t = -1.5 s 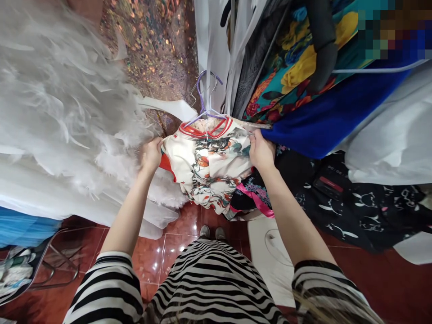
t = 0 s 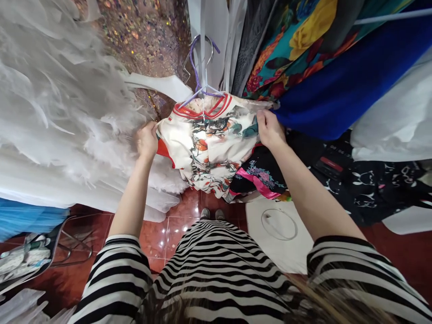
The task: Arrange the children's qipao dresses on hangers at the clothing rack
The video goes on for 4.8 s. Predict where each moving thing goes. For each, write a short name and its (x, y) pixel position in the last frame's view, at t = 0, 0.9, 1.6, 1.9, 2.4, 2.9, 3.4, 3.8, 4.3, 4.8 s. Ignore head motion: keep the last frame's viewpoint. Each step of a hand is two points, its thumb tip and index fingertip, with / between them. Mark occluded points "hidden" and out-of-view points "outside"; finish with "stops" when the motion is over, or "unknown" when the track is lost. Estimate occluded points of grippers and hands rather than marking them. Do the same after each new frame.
white floral qipao with red trim on hanger: (207, 141) (210, 141) (206, 145) (203, 147) (201, 147) (195, 151) (179, 153) (183, 151) (174, 186) (246, 230)
left hand: (155, 127)/(160, 127) (156, 126)/(159, 127) (150, 129)/(157, 131) (149, 130)/(158, 133) (144, 132)/(157, 129) (142, 138)/(153, 133) (131, 156)/(135, 138) (138, 186)/(146, 176) (132, 182)/(144, 178) (169, 174)/(178, 165)
right hand: (254, 108)/(254, 121) (255, 112)/(249, 120) (253, 112)/(249, 120) (253, 111)/(248, 120) (259, 123)/(253, 122) (220, 121)/(224, 110) (182, 79)/(191, 79) (189, 55)/(202, 61) (184, 131)/(199, 121) (274, 191)/(261, 188)

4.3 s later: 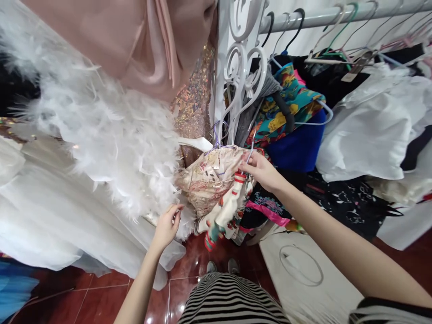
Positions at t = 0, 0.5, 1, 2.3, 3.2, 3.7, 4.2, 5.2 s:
white floral qipao with red trim on hanger: (227, 205) (296, 221) (253, 199) (230, 178) (233, 181) (235, 183) (235, 183) (229, 184)
left hand: (178, 211)/(186, 208) (208, 202)/(214, 195) (204, 191)/(201, 183) (190, 165)/(189, 165) (190, 172)/(189, 172) (189, 173)/(188, 173) (190, 174)/(188, 172) (184, 175)/(189, 166)
right hand: (233, 166)/(240, 161) (303, 190)/(292, 195) (267, 161)/(254, 166) (229, 142)/(228, 143) (230, 144)/(231, 147) (235, 141)/(231, 146) (252, 152)/(251, 156) (260, 161)/(254, 161)

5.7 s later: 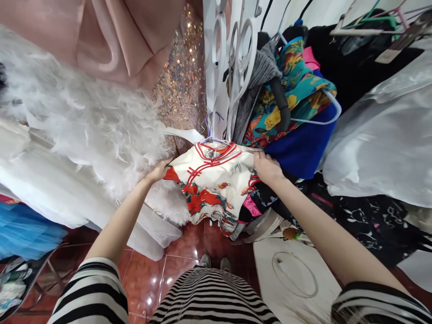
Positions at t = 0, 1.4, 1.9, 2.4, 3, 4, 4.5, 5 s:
white floral qipao with red trim on hanger: (213, 183) (218, 188) (214, 189) (205, 187) (205, 187) (212, 186) stops
left hand: (169, 167)/(177, 158) (168, 181)/(171, 163) (164, 174)/(169, 168) unknown
right hand: (255, 161)/(249, 157) (221, 169)/(210, 157) (212, 157)/(206, 145) (208, 147)/(208, 136) (209, 148)/(209, 138) (211, 148)/(210, 137) (211, 148)/(210, 137) (223, 153)/(216, 139)

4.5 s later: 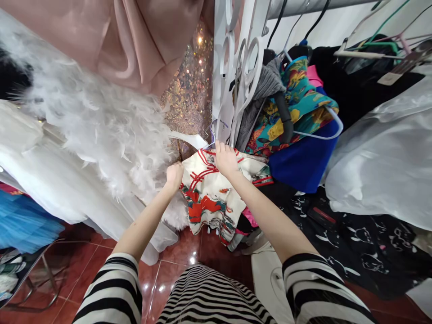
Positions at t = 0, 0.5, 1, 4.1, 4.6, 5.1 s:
left hand: (175, 169)/(177, 169) (173, 169)/(177, 167) (164, 176)/(172, 164) (173, 166)/(171, 169) unknown
right hand: (215, 154)/(214, 143) (226, 160)/(220, 146) (237, 163)/(230, 153) (260, 170)/(259, 172) (261, 169)/(255, 166) (244, 162)/(242, 160)

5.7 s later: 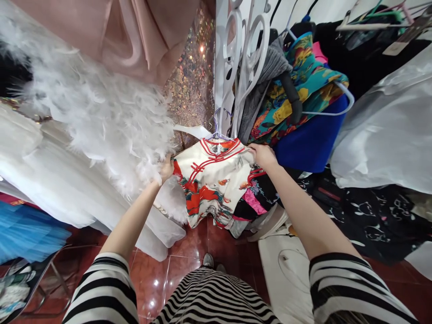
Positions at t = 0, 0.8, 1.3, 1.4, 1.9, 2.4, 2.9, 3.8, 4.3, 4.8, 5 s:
left hand: (172, 160)/(172, 156) (173, 168)/(171, 154) (177, 181)/(182, 166) (178, 182)/(183, 168) (182, 190)/(186, 175) (190, 192)/(193, 176) (192, 194)/(199, 184) (193, 198)/(198, 187) stops
right hand: (248, 150)/(243, 151) (247, 159)/(243, 147) (242, 177)/(240, 160) (241, 179)/(240, 162) (232, 186)/(239, 169) (222, 190)/(235, 169) (224, 190)/(230, 173) (214, 201)/(223, 178) (209, 206)/(221, 180) (212, 201)/(224, 179) (212, 200)/(223, 178)

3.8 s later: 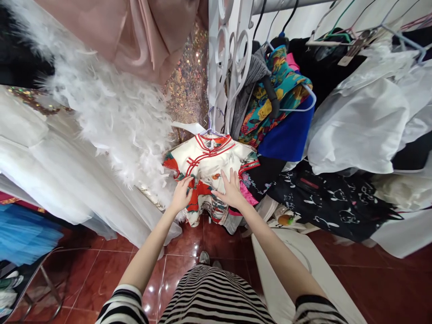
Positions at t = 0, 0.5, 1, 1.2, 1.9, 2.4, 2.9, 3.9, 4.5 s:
right hand: (209, 191)/(218, 170) (205, 196)/(215, 172) (207, 191)/(218, 171) (207, 190)/(217, 171) (215, 189)/(217, 176) (212, 193)/(214, 175) (211, 192)/(215, 175) (213, 183)/(210, 189) (210, 184)/(209, 177)

